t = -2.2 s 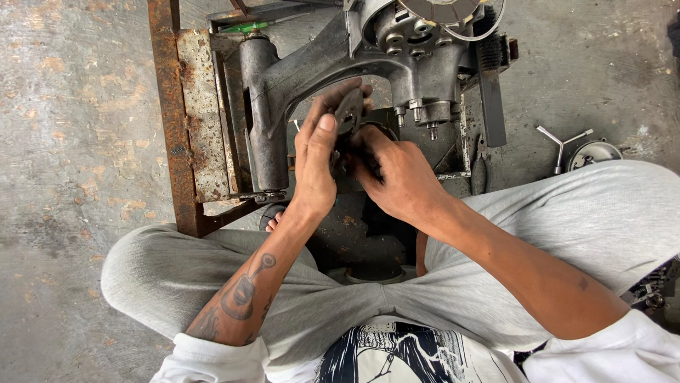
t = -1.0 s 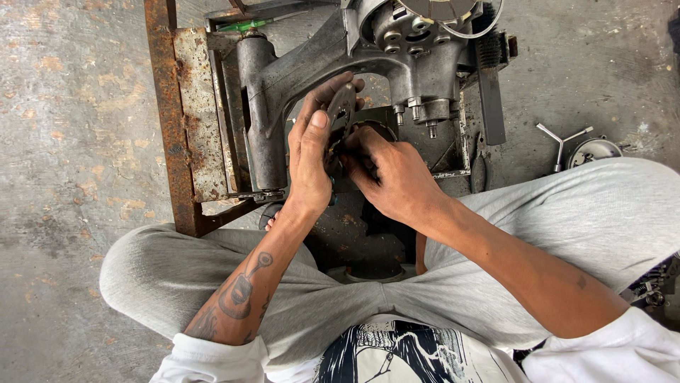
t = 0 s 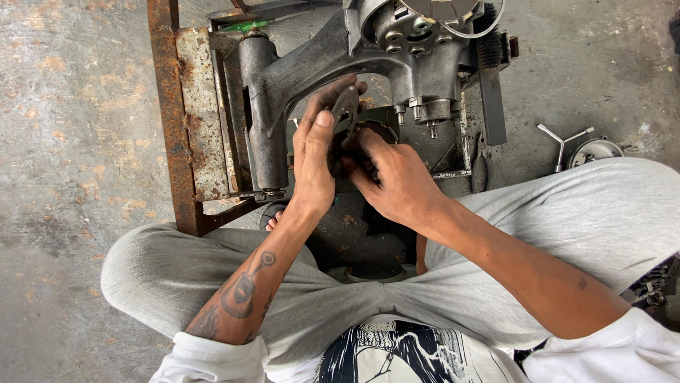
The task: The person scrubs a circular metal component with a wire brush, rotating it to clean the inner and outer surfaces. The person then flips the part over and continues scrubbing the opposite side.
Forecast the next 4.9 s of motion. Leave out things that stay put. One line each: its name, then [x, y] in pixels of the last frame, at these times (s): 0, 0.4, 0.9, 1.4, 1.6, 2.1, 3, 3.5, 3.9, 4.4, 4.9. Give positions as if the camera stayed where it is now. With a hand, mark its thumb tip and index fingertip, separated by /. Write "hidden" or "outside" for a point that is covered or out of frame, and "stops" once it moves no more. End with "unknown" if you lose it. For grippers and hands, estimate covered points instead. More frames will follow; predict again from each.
ring-shaped metal clutch plate: [343, 123] [341, 121] [342, 123] [349, 121] [344, 122] [351, 123] [335, 121] [339, 123] [318, 119] [327, 122] [332, 120]
small dark abrasive scrubber: [341, 152] [340, 151] [340, 153] [345, 155] [342, 154] [347, 156] [339, 153] [341, 156] [346, 144] [348, 141] [355, 136]
left hand: [324, 113]/[349, 77] [320, 112]/[348, 75] [323, 114]/[349, 76] [337, 122]/[359, 83] [326, 117]/[352, 77] [336, 123]/[360, 85] [316, 113]/[342, 76] [322, 114]/[347, 84] [284, 114]/[315, 61] [294, 125]/[329, 65] [285, 117]/[339, 63]
right hand: [343, 156]/[348, 152] [345, 155]/[347, 150] [345, 156]/[346, 153] [348, 160]/[350, 157] [344, 156]/[345, 153] [346, 161]/[349, 158] [344, 162]/[343, 151] [346, 166]/[348, 159] [351, 149]/[352, 146] [355, 144]/[353, 143] [360, 141]/[356, 137]

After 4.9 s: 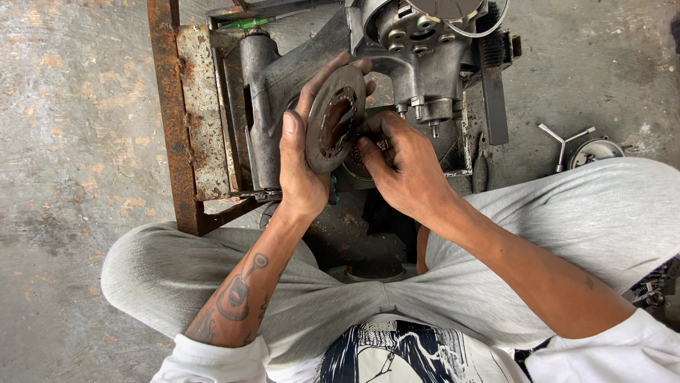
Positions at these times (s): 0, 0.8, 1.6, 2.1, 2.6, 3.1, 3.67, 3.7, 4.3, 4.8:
ring-shaped metal clutch plate: [336, 119] [338, 119] [340, 122] [339, 123] [344, 123] [348, 122] [357, 119] [357, 119] [352, 118] [363, 123]
small dark abrasive scrubber: [358, 135] [358, 132] [347, 143] [345, 144] [347, 146] [345, 148] [348, 149] [348, 149] [346, 150] hidden
left hand: [290, 116]/[343, 62] [299, 117]/[351, 67] [311, 118]/[348, 76] [300, 112]/[350, 78] [315, 117]/[354, 80] [323, 118]/[357, 79] [336, 119]/[366, 79] [338, 119]/[367, 78] [333, 116]/[360, 75] [350, 126]/[374, 86]
right hand: [363, 141]/[359, 137] [367, 137]/[364, 133] [356, 151]/[352, 144] [350, 150]/[353, 143] [351, 154]/[353, 142] [350, 156]/[353, 148] [350, 149]/[352, 144] [350, 150]/[353, 144] [347, 152]/[352, 148] [354, 152]/[362, 151]

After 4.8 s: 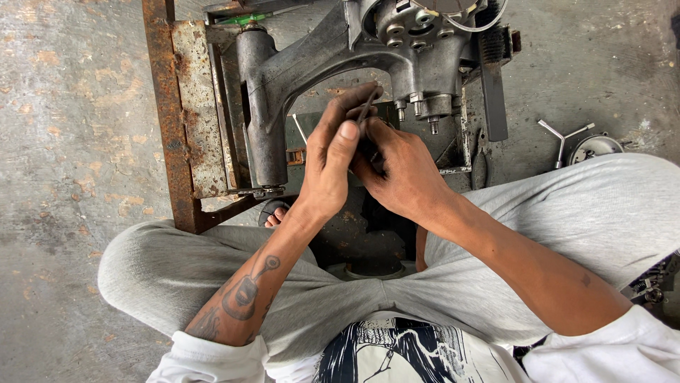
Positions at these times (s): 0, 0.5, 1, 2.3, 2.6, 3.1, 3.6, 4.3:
ring-shaped metal clutch plate: [361, 119] [360, 117] [359, 114] [318, 108] [324, 112] [334, 120] [340, 120] [328, 116]
small dark abrasive scrubber: hidden hidden hidden [361, 124] [359, 126] [346, 137] [342, 141] [348, 131]
left hand: [348, 122]/[372, 82] [350, 120]/[372, 82] [345, 118]/[371, 77] [272, 100]/[318, 40] [283, 107]/[335, 53] [292, 116]/[349, 65] [311, 118]/[351, 72] [289, 110]/[339, 60]
right hand: [353, 149]/[361, 148] [350, 149]/[355, 149] [350, 146]/[353, 144] [366, 129]/[362, 132] [363, 130]/[361, 125] [352, 144]/[353, 137] [349, 149]/[349, 139] [351, 140]/[352, 132]

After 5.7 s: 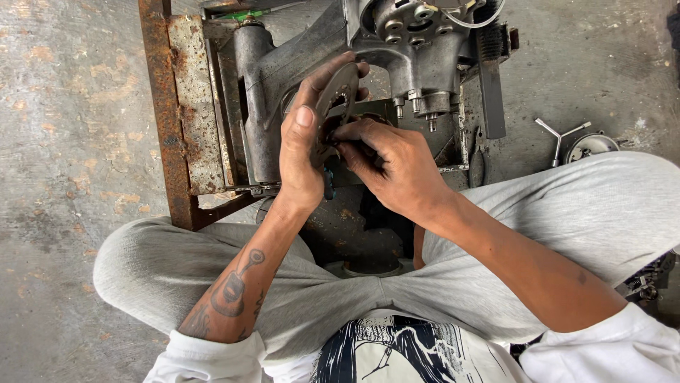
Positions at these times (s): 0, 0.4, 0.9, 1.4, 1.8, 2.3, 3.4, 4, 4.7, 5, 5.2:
ring-shaped metal clutch plate: [335, 113] [338, 116] [343, 119] [344, 116] [344, 115] [321, 93] [332, 111] [331, 115] [341, 117] stops
small dark abrasive scrubber: [334, 140] [341, 129] [337, 141] [339, 145] [345, 136] [368, 122] [363, 122] [350, 126] [345, 129] [349, 122] [345, 130]
left hand: [305, 110]/[345, 62] [307, 112]/[353, 65] [317, 115]/[361, 70] [320, 118]/[360, 69] [315, 128]/[362, 67] [273, 76]/[240, 72] [287, 93]/[340, 63] [292, 99]/[350, 64] [313, 103]/[356, 70] [308, 105]/[358, 71] [302, 101]/[355, 70]
right hand: [341, 146]/[334, 138] [349, 135]/[346, 126] [346, 149]/[343, 139] [344, 151]/[342, 143] [352, 142]/[344, 144] [370, 132]/[359, 124] [367, 127]/[367, 122] [355, 134]/[356, 121] [350, 134]/[346, 133] [355, 127]/[355, 124] [353, 137]/[348, 125]

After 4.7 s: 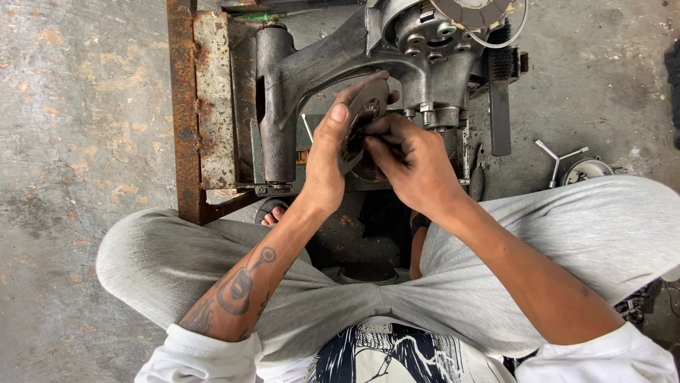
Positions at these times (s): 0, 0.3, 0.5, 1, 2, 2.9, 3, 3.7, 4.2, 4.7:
left hand: [340, 107]/[381, 79] [335, 108]/[383, 80] [329, 104]/[380, 79] [340, 109]/[379, 80] [333, 106]/[373, 76] [338, 106]/[380, 81] [358, 116]/[393, 86] [330, 105]/[374, 80] [329, 106]/[373, 69] [327, 104]/[371, 71]

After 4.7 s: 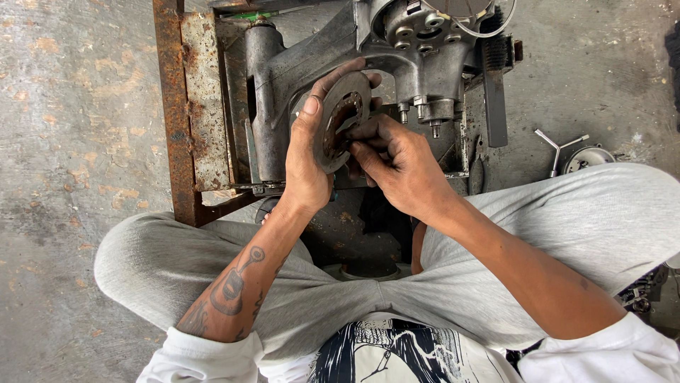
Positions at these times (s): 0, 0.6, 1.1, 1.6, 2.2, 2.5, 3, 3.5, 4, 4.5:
ring-shaped metal clutch plate: [343, 122] [354, 122] [346, 126] [350, 123] [341, 126] [357, 123] [327, 115] [335, 117] [344, 122] [344, 117]
small dark abrasive scrubber: [348, 141] [349, 141] [352, 132] [346, 146] [347, 144] [348, 148] [362, 135] [370, 132] [348, 141] [359, 130]
left hand: [312, 102]/[357, 67] [335, 107]/[372, 76] [320, 104]/[365, 69] [325, 110]/[370, 77] [309, 103]/[355, 67] [340, 119]/[378, 84] [291, 109]/[327, 48] [294, 98]/[343, 55] [315, 108]/[358, 65] [311, 105]/[358, 60]
right hand: [353, 146]/[352, 145] [352, 144]/[352, 147] [357, 137]/[357, 137] [349, 149]/[347, 149] [351, 147]/[351, 150] [351, 150]/[350, 153] [368, 137]/[362, 141] [376, 133]/[375, 134] [353, 148]/[350, 139] [362, 135]/[360, 132]

